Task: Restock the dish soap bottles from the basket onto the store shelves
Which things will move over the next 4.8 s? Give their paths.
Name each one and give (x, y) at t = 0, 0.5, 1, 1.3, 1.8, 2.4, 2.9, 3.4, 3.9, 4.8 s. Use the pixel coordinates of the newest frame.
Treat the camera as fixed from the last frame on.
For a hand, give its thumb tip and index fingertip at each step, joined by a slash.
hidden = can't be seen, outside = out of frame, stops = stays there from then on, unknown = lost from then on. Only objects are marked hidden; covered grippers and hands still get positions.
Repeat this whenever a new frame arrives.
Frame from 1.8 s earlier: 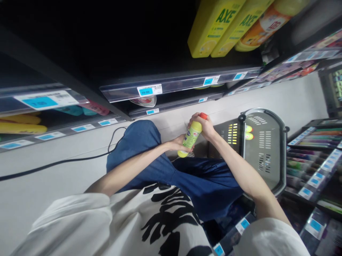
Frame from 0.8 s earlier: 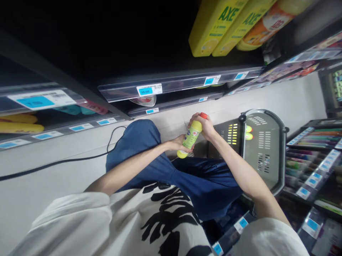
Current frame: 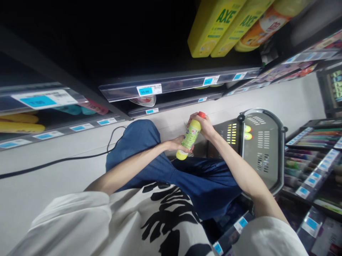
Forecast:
yellow dish soap bottle with red cap: (190, 137) (189, 134) (191, 134) (190, 134) (189, 131) (189, 130) (191, 129) stops
left hand: (191, 153)/(192, 148) (189, 150)/(192, 145) (192, 151)/(193, 146) (193, 151)/(193, 146) (193, 146)/(192, 141) (191, 145)/(192, 143) (193, 145)/(194, 143) (193, 146)/(195, 143) (196, 145)/(193, 136) (197, 147)/(195, 140)
right hand: (190, 116)/(192, 117) (187, 118)/(193, 112) (188, 119)/(193, 113) (188, 119)/(193, 112) (184, 122)/(188, 123) (187, 118)/(189, 118) (187, 117)/(189, 118) (188, 117)/(190, 118) (187, 118)/(192, 117) (190, 114)/(192, 115)

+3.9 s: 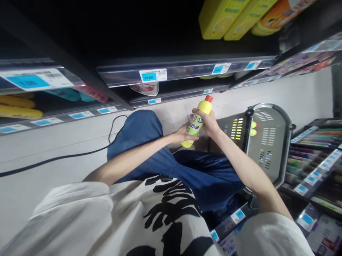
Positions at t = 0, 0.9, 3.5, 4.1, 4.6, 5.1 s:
yellow dish soap bottle with red cap: (197, 122) (198, 123) (170, 129) (170, 128) (171, 128) (173, 129)
right hand: (193, 110)/(198, 110) (196, 106)/(198, 107) (167, 118)/(168, 121) (166, 117)/(168, 120) stops

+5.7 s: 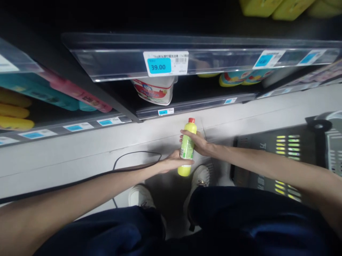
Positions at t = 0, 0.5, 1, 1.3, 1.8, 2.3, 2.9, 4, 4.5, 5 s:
right hand: (180, 130)/(184, 133) (181, 133)/(184, 134) (182, 133)/(185, 134) (182, 133)/(185, 135) (182, 134)/(185, 135) (182, 135)/(185, 136) (182, 134)/(185, 136) (182, 135)/(186, 136) (181, 136)/(185, 136) (188, 138)/(188, 136)

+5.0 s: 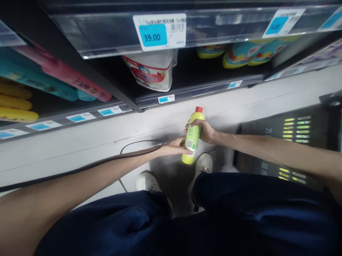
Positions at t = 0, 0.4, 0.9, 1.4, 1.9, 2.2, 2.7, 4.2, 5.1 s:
left hand: (193, 153)/(194, 143) (192, 157)/(196, 148) (193, 155)/(191, 147) (191, 153)/(192, 145) (189, 135)/(193, 142) (191, 137)/(194, 142) (191, 138)/(193, 143) (190, 137)/(194, 144) (187, 136)/(192, 142)
right hand: (190, 124)/(190, 123) (185, 124)/(186, 125) (183, 123)/(186, 124) (185, 123)/(188, 126) (185, 126)/(188, 127) (184, 128)/(187, 127) (184, 128)/(187, 128) (184, 128)/(189, 128) (186, 124)/(189, 126)

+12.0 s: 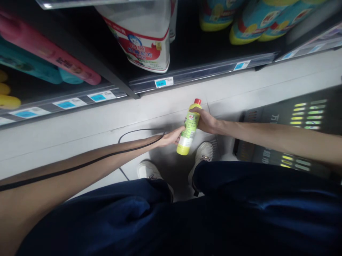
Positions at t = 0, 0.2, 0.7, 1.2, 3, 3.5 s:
right hand: (189, 110)/(191, 114) (189, 110)/(191, 114) (189, 110)/(192, 113) (189, 110)/(191, 113) (186, 115)/(189, 115) (186, 116)/(186, 117)

